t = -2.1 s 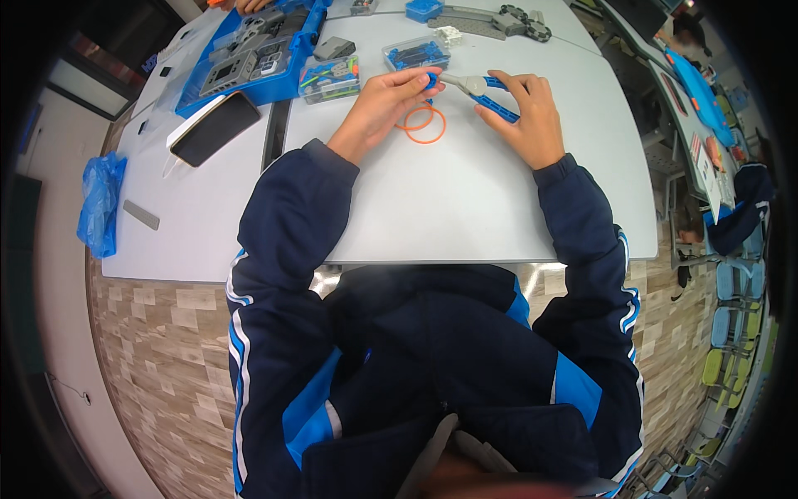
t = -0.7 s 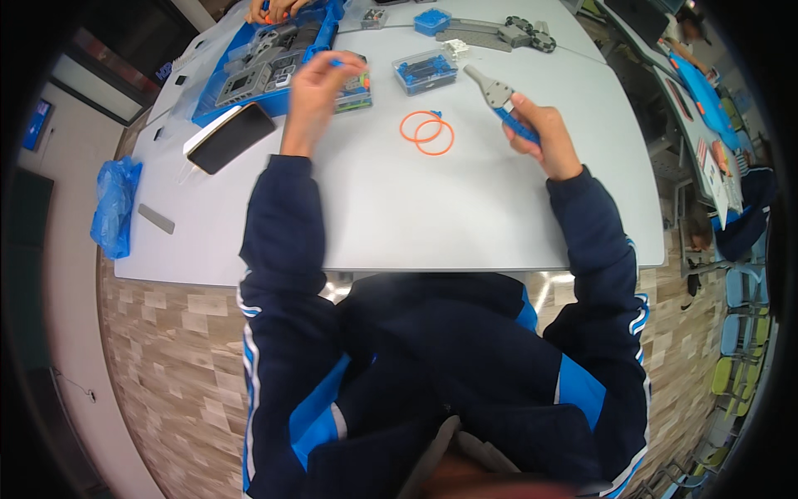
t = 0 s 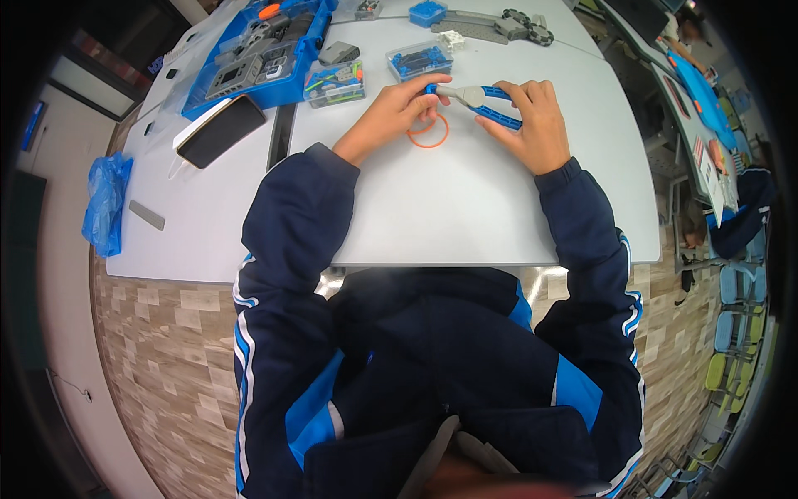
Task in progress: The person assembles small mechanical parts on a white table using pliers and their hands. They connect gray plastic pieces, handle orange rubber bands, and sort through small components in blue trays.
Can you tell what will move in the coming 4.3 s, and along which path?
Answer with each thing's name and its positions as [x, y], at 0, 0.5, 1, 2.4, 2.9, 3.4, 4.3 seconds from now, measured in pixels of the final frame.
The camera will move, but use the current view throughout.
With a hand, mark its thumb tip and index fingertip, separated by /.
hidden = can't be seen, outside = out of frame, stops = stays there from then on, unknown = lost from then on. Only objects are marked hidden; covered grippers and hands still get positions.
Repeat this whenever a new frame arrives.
blue-handled gray pliers: [476, 100] [476, 100] [476, 102] [489, 95] [473, 104] [474, 104] [455, 119]
small blue connector piece: [431, 89] [431, 90] [430, 95] [351, 62] [424, 85] [426, 90] [419, 81]
left hand: [433, 98]/[450, 81] [436, 97]/[450, 80] [435, 102]/[447, 81] [362, 62]/[380, 61] [428, 90]/[436, 82] [429, 94]/[437, 82] [410, 88]/[427, 79]
right hand: [484, 119]/[499, 88] [486, 117]/[499, 87] [485, 117]/[497, 86] [491, 109]/[501, 130] [472, 123]/[495, 107] [478, 121]/[500, 99] [470, 109]/[470, 158]

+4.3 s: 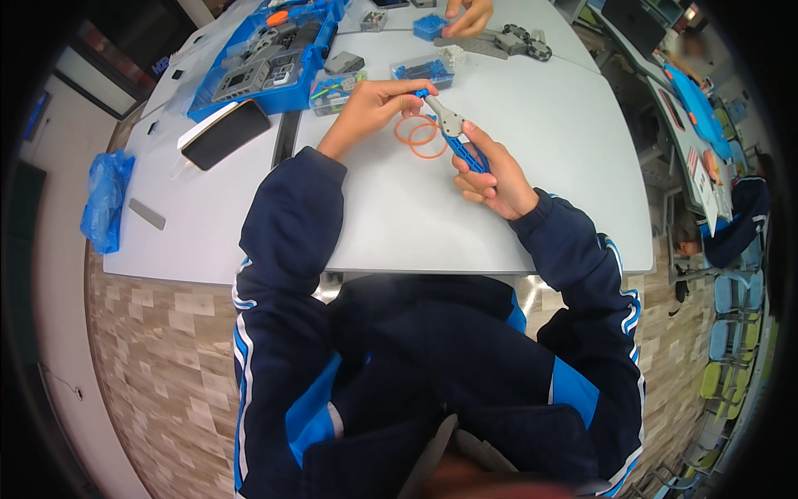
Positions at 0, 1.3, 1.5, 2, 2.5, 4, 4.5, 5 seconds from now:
blue-handled gray pliers: [455, 131] [477, 103] [477, 104] [472, 104] [486, 95] [495, 101] stops
tiny blue pin: [433, 119] [433, 119] [433, 119] [433, 119] [433, 119] [447, 94] hidden hidden
left hand: [412, 100]/[429, 91] [419, 79]/[415, 81] [418, 78]/[408, 77] [439, 103]/[433, 94] [429, 100]/[423, 99] [438, 89]/[434, 85] [455, 104]/[458, 95] [428, 80]/[432, 77]
right hand: [469, 121]/[469, 168] [483, 113]/[494, 89] [482, 114]/[492, 89] [476, 118]/[483, 91] [487, 108]/[495, 86] [452, 93]/[445, 92] [450, 93]/[434, 91] [466, 31]/[469, 40]

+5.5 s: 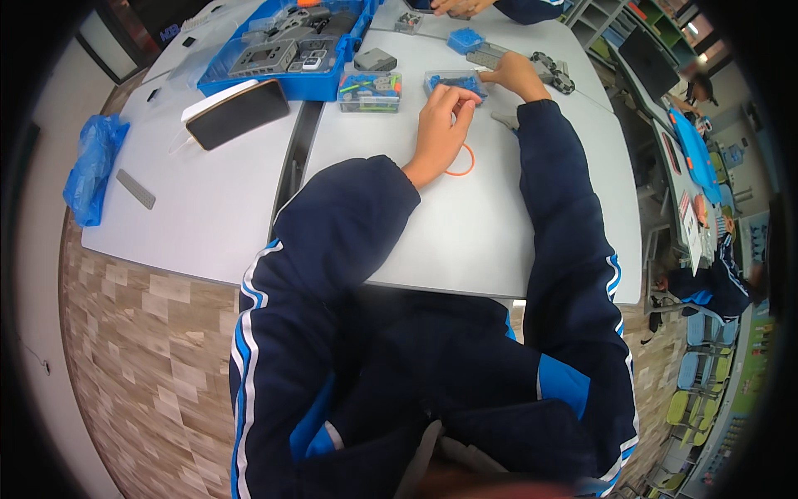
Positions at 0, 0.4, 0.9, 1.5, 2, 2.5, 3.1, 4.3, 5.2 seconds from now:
white plastic connector assembly: [494, 86] [497, 97] [485, 118] [477, 123] [493, 123] [514, 154] [508, 130] [487, 142] [494, 139]
white plastic connector piece: hidden hidden hidden hidden hidden [404, 54] [440, 67] stops
left hand: [472, 103]/[476, 102] [477, 100]/[477, 88] [483, 117]/[484, 110] [476, 107]/[475, 109] [493, 103]/[493, 105] [397, 34]/[401, 44] [455, 41]/[431, 35] [486, 121]/[480, 151] [500, 130]/[488, 154]
right hand: [475, 75]/[499, 68] [505, 93]/[497, 102] [477, 128]/[481, 148] [473, 129]/[474, 139] [493, 117]/[490, 146] [512, 152]/[503, 172] [505, 138]/[508, 129] [478, 152]/[488, 135] [492, 153]/[493, 145]

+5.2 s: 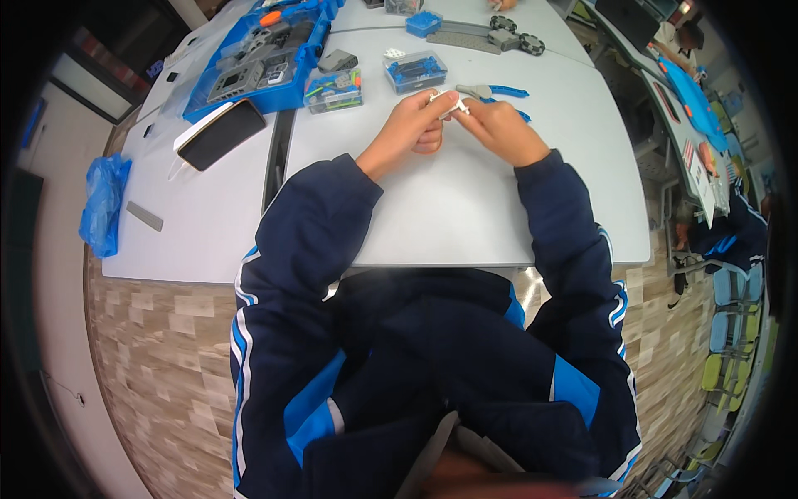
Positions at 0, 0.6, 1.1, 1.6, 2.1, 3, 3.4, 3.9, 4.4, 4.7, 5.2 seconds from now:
white plastic connector assembly: [451, 105] [451, 128] [468, 90] [474, 91] [456, 124] [459, 92] [478, 70] [439, 54] [406, 43] [390, 38] [390, 38]
white plastic connector piece: hidden hidden [417, 67] [407, 55] [398, 45] [398, 45] [398, 45] hidden hidden hidden hidden
white plastic connector piece: hidden hidden hidden hidden hidden hidden [373, 45] [381, 42] [387, 39] [381, 31] [376, 30]
left hand: [455, 95]/[451, 121] [458, 127]/[451, 147] [422, 71]/[424, 77] [400, 32]/[394, 24] [446, 123]/[450, 115] [442, 93]/[439, 91] [375, 51]/[372, 47] [391, 54]/[397, 30] [389, 53]/[407, 40] [377, 41]/[387, 27] [435, 24]/[411, 0]
right hand: [456, 119]/[458, 112] [459, 141]/[470, 133] [472, 105]/[476, 124] [476, 105]/[482, 121] [455, 125]/[474, 147] [456, 99]/[471, 122] [473, 77]/[478, 93] [416, 39]/[411, 37] [466, 37]/[454, 38] [485, 40]/[473, 41] [500, 40]/[484, 44]

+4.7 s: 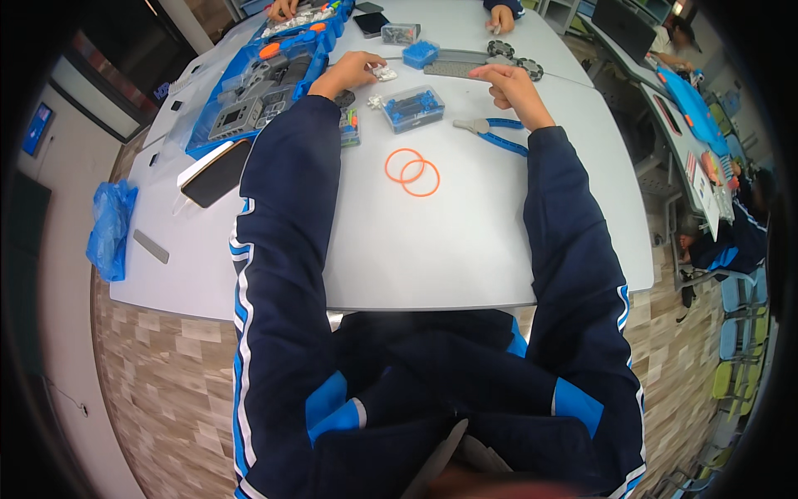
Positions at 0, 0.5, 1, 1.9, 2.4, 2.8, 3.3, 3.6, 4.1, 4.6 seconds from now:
small clear box of blue pins: [420, 54] [424, 51] [453, 127] [469, 165] stops
left hand: [376, 77]/[386, 62] [434, 57]/[409, 32] [447, 144]/[446, 104] [465, 189]/[466, 150] [465, 192]/[468, 154] [468, 194]/[470, 135] [464, 196]/[465, 129] [465, 196]/[465, 127] [468, 196]/[463, 131] [455, 185]/[469, 164]
right hand: [483, 74]/[470, 76] [498, 73]/[482, 77] [472, 90]/[473, 82] [482, 183]/[476, 157] [487, 184]/[475, 160] [487, 155]/[483, 141] [500, 128]/[509, 133] [472, 153]/[473, 150] [510, 120]/[508, 104] [485, 191]/[482, 172]

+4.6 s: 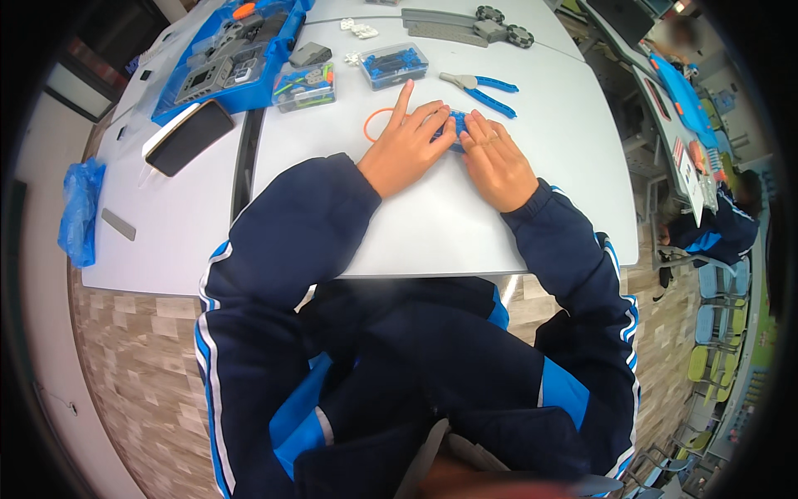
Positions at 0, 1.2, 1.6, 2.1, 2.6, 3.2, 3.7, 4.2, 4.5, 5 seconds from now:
small clear box of blue pins: [454, 128] [493, 55] stops
clear box of multicolored parts: [304, 87] [304, 87] [304, 87] [328, 87] [344, 90] stops
black phone with white power bank: [188, 137] [188, 137] [188, 137] [188, 137] [188, 137] [198, 131] [155, 159] [121, 196] [124, 196] [115, 206]
left hand: [436, 145]/[453, 124] [434, 142]/[437, 119] [407, 111]/[408, 85] [339, 102]/[331, 74] [276, 48]/[257, 27] [192, 139]/[180, 117] [155, 163]/[153, 163] [120, 193]/[119, 209] [121, 193]/[117, 212] [217, 75]/[192, 69]
right hand: [468, 152]/[466, 132] [533, 40]/[540, 41] [545, 46]/[542, 45] [550, 71]/[549, 64] [421, 93]/[405, 69] [425, 91]/[414, 71] [431, 88]/[424, 69] [432, 85]/[425, 68] [431, 86]/[424, 70] [431, 91]/[424, 76]

